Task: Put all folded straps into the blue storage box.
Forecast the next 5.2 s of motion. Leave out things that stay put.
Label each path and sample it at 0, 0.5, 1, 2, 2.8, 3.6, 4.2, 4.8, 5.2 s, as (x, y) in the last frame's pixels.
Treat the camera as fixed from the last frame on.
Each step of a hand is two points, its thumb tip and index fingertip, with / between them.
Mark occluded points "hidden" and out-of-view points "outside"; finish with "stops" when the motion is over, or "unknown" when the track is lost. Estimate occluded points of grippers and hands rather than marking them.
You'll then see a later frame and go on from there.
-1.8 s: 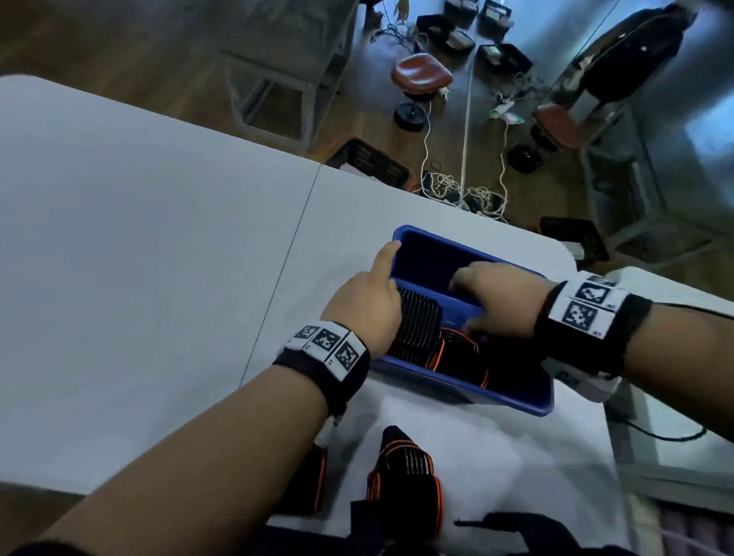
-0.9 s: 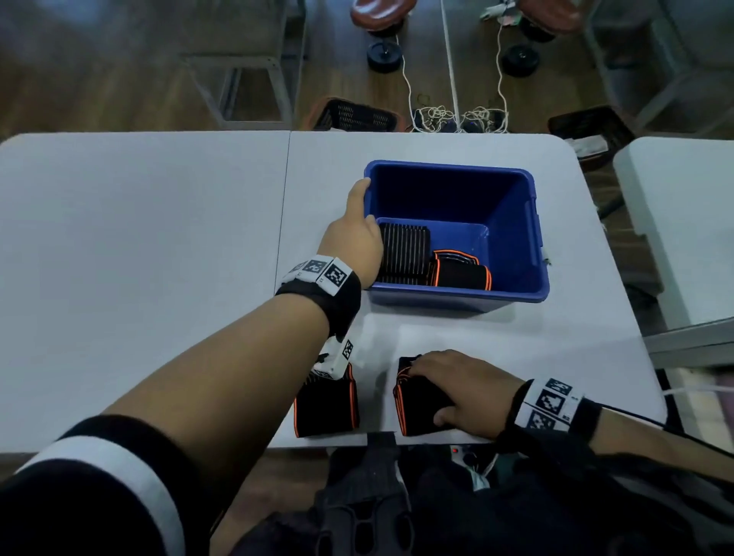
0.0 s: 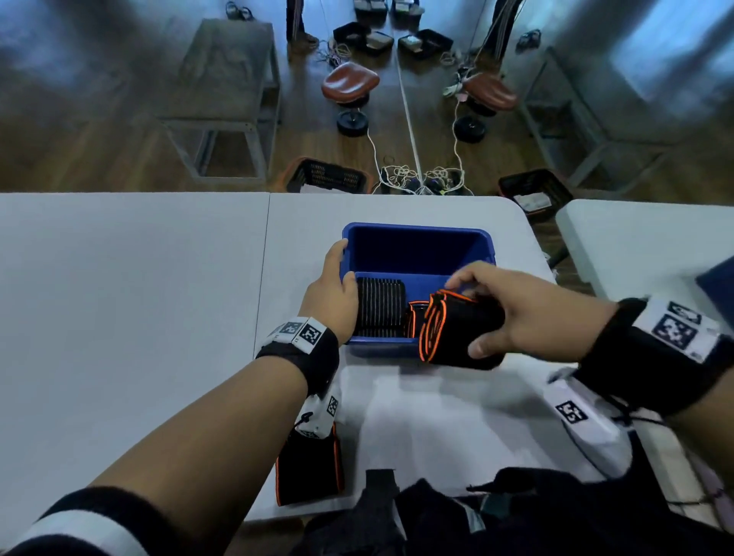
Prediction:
folded black strap with orange trim: (459, 330) (440, 281) (427, 292) (436, 279) (436, 279) (436, 279) (436, 279) hidden hidden
folded black strap with orange trim: (309, 464) (309, 464) (309, 464) (309, 464) (309, 468) (400, 397) (448, 288) (439, 292) (436, 296)
right hand: (472, 358)/(449, 295) (446, 285)/(433, 263) (431, 297)/(422, 284) (440, 367)/(424, 341) (318, 507)/(321, 434) (407, 435)/(422, 389) (466, 307)/(468, 270) (458, 296)/(453, 279) (453, 305)/(441, 260)

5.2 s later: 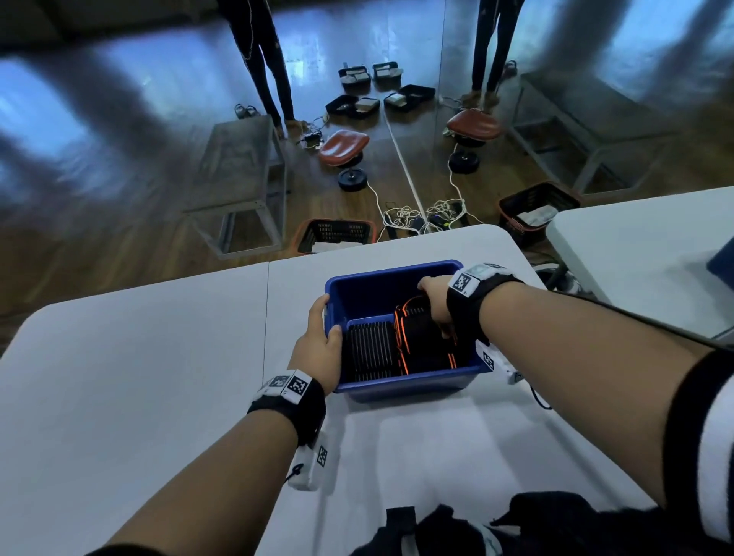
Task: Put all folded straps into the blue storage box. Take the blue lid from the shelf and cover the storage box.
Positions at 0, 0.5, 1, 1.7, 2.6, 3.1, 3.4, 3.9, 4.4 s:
right hand: (438, 340)/(425, 297) (433, 343)/(426, 322) (420, 340)/(417, 318) (423, 341)/(416, 320) (475, 334)/(471, 299) (512, 326)/(526, 298) unknown

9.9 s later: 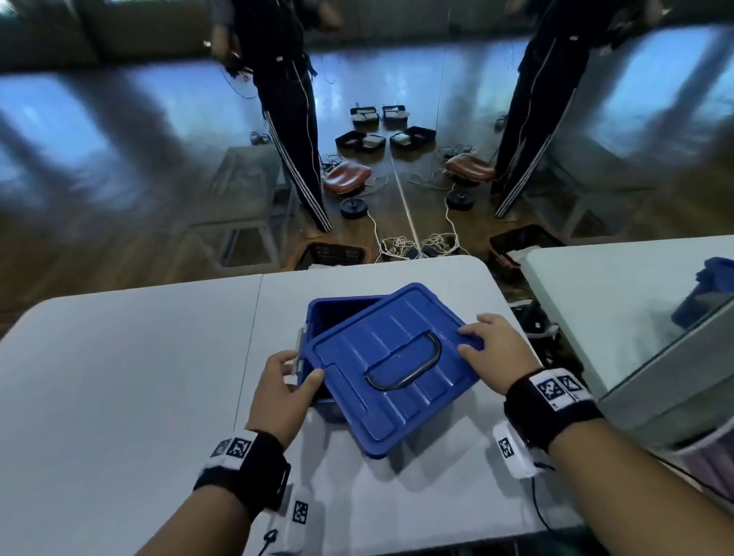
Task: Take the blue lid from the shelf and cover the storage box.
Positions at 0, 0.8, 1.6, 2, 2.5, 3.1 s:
blue lid with black handle: (396, 365) (378, 349) (375, 352) (372, 357) (369, 360) (368, 361)
blue storage box: (373, 365) (380, 383) (377, 389) (374, 395) stops
left hand: (320, 369)/(299, 355) (303, 357)/(293, 360) (304, 360)/(284, 349) (299, 374)/(302, 377) (306, 376)/(297, 386) (305, 377)/(295, 390)
right hand: (461, 347)/(460, 330) (452, 351)/(456, 343) (451, 355)/(458, 333) (445, 359)/(455, 338) (445, 358)/(437, 358) (428, 359)/(440, 351)

